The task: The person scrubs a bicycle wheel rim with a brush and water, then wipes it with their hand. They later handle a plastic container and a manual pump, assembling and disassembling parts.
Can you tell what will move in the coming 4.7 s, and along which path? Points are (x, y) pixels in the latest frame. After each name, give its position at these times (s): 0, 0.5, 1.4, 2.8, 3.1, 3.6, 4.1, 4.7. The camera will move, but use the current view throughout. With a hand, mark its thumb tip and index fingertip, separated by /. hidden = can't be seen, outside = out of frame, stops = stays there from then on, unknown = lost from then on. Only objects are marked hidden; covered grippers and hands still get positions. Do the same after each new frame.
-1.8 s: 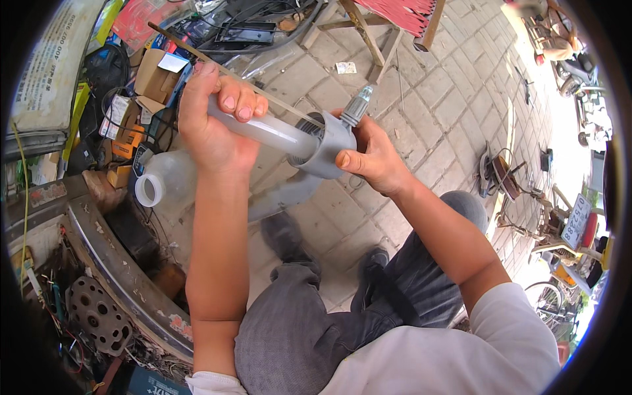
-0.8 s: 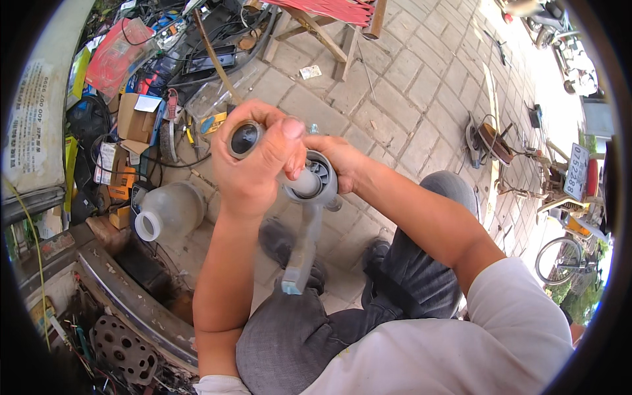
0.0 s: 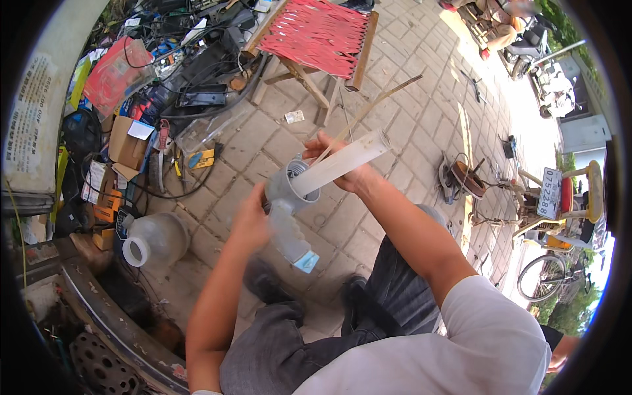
grey pump sprayer head with teal handle and white cylinder: (289, 190) (264, 190) (288, 248) (242, 207) (277, 187) (264, 191) (278, 162) (294, 131)
left hand: (286, 217)/(274, 184) (240, 204)/(235, 179) (304, 284)/(289, 264) (283, 176)/(256, 171) (315, 189)/(275, 172) (288, 193)/(255, 186) (286, 136)/(274, 124) (311, 125)/(293, 112)
right hand: (323, 130)/(308, 147) (401, 102)/(399, 109) (318, 276)/(329, 269) (307, 198)/(302, 226) (321, 214)/(315, 195) (403, 165)/(399, 159) (419, 232)/(404, 241) (398, 299)/(394, 299)

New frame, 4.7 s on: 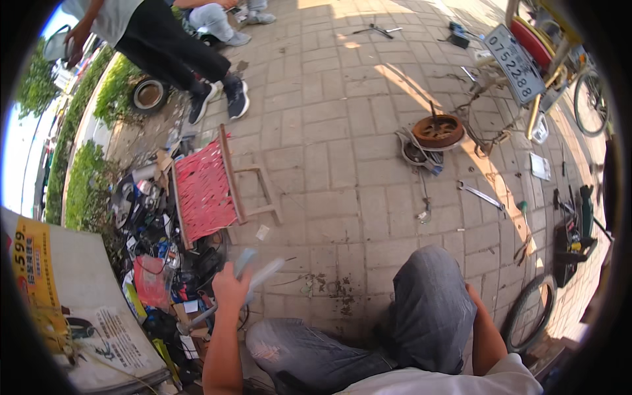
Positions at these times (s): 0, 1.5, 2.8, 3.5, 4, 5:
grey pump sprayer head with teal handle and white cylinder: (244, 281) (231, 365) (140, 350) outside outside (77, 275)
left hand: (249, 269)/(235, 270) (216, 359)/(221, 364) (131, 344)/(137, 348) (142, 387)/(154, 393) outside (75, 264)/(82, 280)
right hand: (455, 289)/(455, 288) (239, 179)/(242, 179) (274, 231)/(296, 230) (159, 180)/(171, 183) (41, 224)/(54, 223) (150, 42)/(161, 44)

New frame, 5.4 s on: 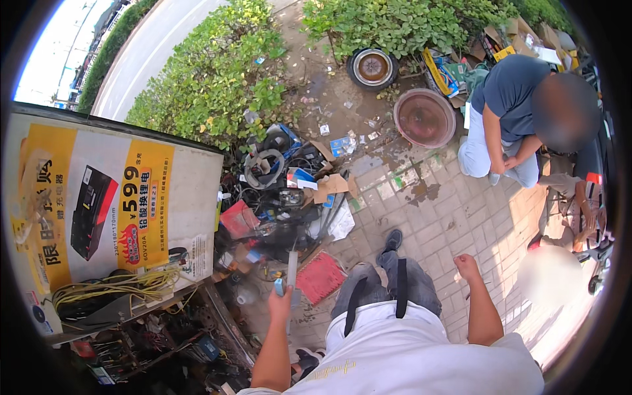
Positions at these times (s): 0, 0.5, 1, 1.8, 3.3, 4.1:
grey pump sprayer head with teal handle and white cylinder: (288, 290) (288, 237) (288, 200) (293, 172) (242, 157) (247, 167)
white wiping cloth: hidden hidden hidden (255, 120) (250, 140) (249, 132)
left hand: (288, 288)/(284, 290) (290, 233)/(287, 239) (286, 196)/(287, 202) (296, 171)/(296, 177) (260, 121)/(247, 122) (241, 115)/(237, 115)
right hand: (453, 258)/(455, 263) (457, 196)/(458, 200) (362, 107)/(367, 105) (260, 118)/(257, 117) (247, 119)/(260, 132) (251, 109)/(259, 117)

